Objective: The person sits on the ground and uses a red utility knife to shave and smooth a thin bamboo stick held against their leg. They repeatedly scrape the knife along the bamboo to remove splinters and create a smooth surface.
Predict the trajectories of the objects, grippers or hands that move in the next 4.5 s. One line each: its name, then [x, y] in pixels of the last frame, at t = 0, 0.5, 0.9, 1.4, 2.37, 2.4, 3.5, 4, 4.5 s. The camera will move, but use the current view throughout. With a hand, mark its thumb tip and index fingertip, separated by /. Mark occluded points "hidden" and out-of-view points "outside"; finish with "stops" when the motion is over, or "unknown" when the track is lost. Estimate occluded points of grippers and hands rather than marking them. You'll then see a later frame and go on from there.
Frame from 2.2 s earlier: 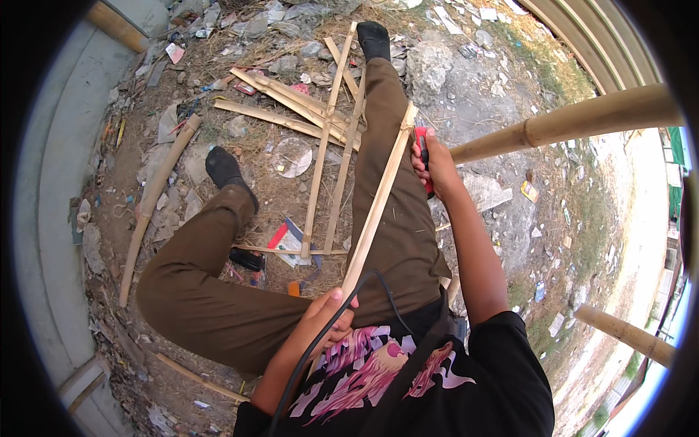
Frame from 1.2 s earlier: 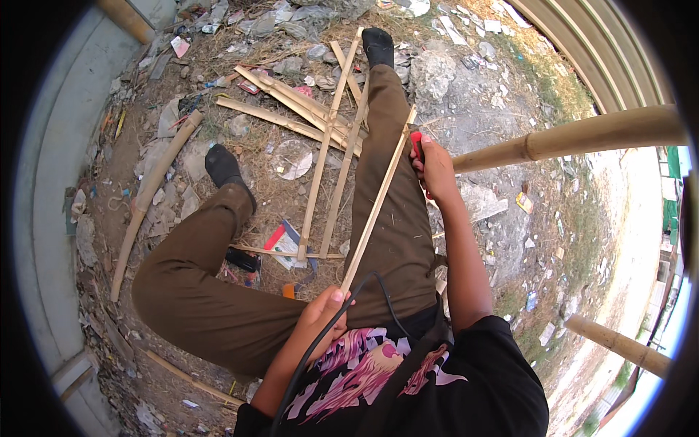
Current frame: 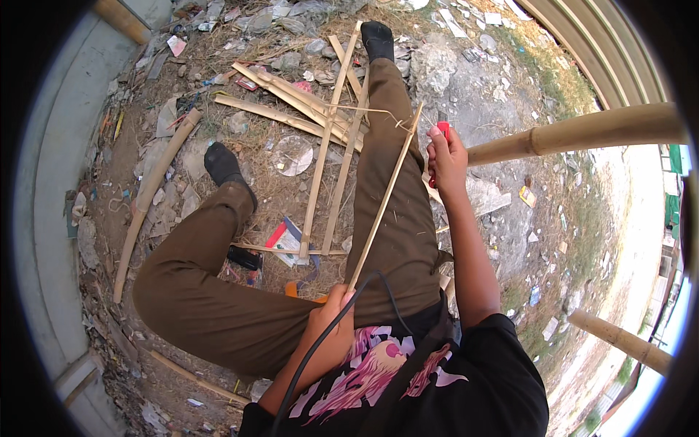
red utility knife: [441, 134] [430, 110] [391, 184] [388, 193] [401, 197] [406, 188] [397, 208] [414, 169] [435, 152]
thin bamboo stick: [383, 203] [382, 202] [365, 193] [369, 192] [384, 202] [383, 204] [379, 205] [380, 210] [374, 206]
left hand: [351, 293]/[355, 296] [350, 292]/[355, 295] [333, 280]/[349, 290] [343, 281]/[347, 291] [354, 295]/[353, 288] [353, 295]/[352, 288] [341, 299]/[353, 295] [342, 306]/[354, 301] [334, 304]/[350, 300]
right hand: [432, 131]/[425, 140] [411, 111]/[418, 102] [389, 191]/[400, 188] [390, 204]/[402, 200] [404, 200]/[412, 191] [406, 194]/[414, 185] [397, 216]/[406, 211] [405, 171]/[417, 175] [428, 149]/[437, 158]

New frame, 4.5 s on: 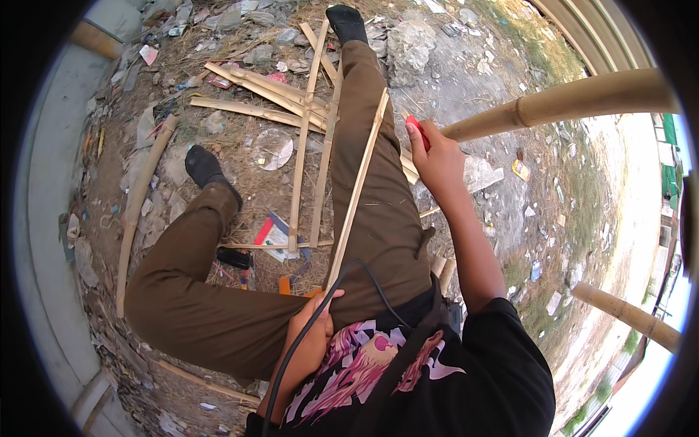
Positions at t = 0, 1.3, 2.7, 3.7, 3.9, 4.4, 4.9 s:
red utility knife: [417, 131] [363, 253] [403, 175] [375, 210] [378, 210] [402, 200] [468, 121]
thin bamboo stick: [356, 193] [368, 192] [370, 200] stops
left hand: [322, 299]/[339, 293] [334, 293]/[341, 277] [338, 300]/[341, 285] [334, 301]/[339, 290] [332, 301]/[339, 291] [335, 296]/[340, 282] [336, 298]/[345, 287]
right hand: [410, 129]/[420, 137] [365, 265]/[379, 252] [399, 180]/[416, 185] [368, 218]/[387, 214] [371, 214]/[384, 214] [374, 205]/[380, 194] [450, 112]/[454, 121]

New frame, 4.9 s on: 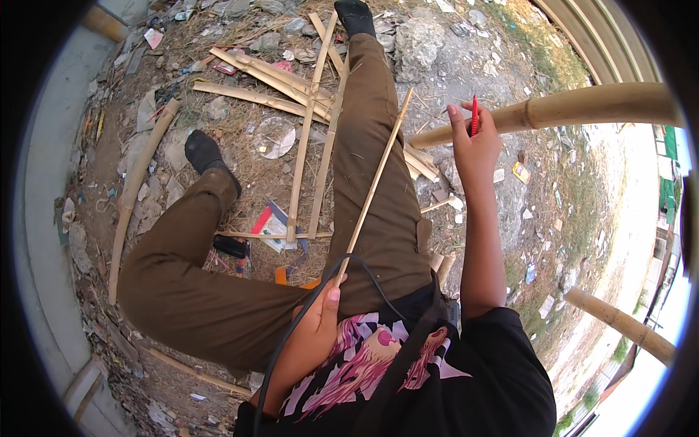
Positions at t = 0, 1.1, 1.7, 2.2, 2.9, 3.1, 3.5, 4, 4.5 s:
red utility knife: [474, 118] [406, 181] [375, 205] [381, 201] [376, 208] [388, 198] [387, 199] [373, 197] [380, 204]
right hand: [457, 108]/[460, 117] [397, 184]/[406, 188] [376, 216]/[394, 210] [390, 206]/[398, 216] [378, 197]/[398, 221] [390, 181]/[401, 220] [387, 210]/[402, 205] [370, 207]/[393, 205] [377, 215]/[394, 207]

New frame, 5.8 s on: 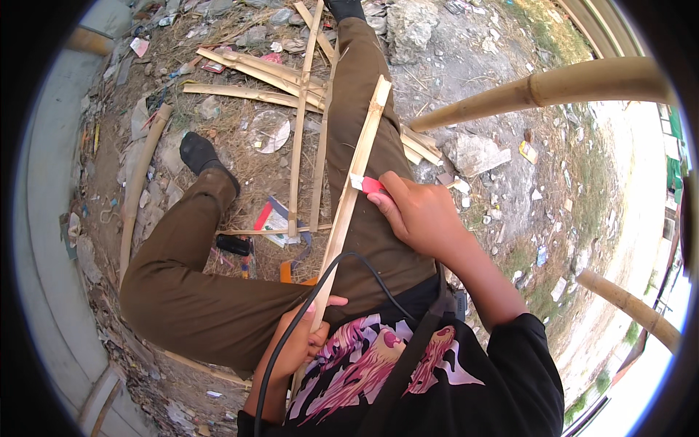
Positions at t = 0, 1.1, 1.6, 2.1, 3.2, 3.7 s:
red utility knife: [372, 187] [390, 136] [416, 137] [401, 95] [376, 182] [374, 293]
thin bamboo stick: [348, 198] [351, 207] [347, 202] [347, 198] [361, 186] [334, 174]
left hand: [309, 295]/[343, 303] [312, 296]/[347, 308] [310, 296]/[344, 307] [312, 292]/[345, 301] [338, 284]/[341, 274] [323, 273]/[331, 268]
right hand: [374, 198]/[389, 191] [385, 140]/[405, 143] [410, 94]/[404, 127] [373, 99]/[385, 103] [369, 193]/[377, 188] [360, 318]/[372, 302]

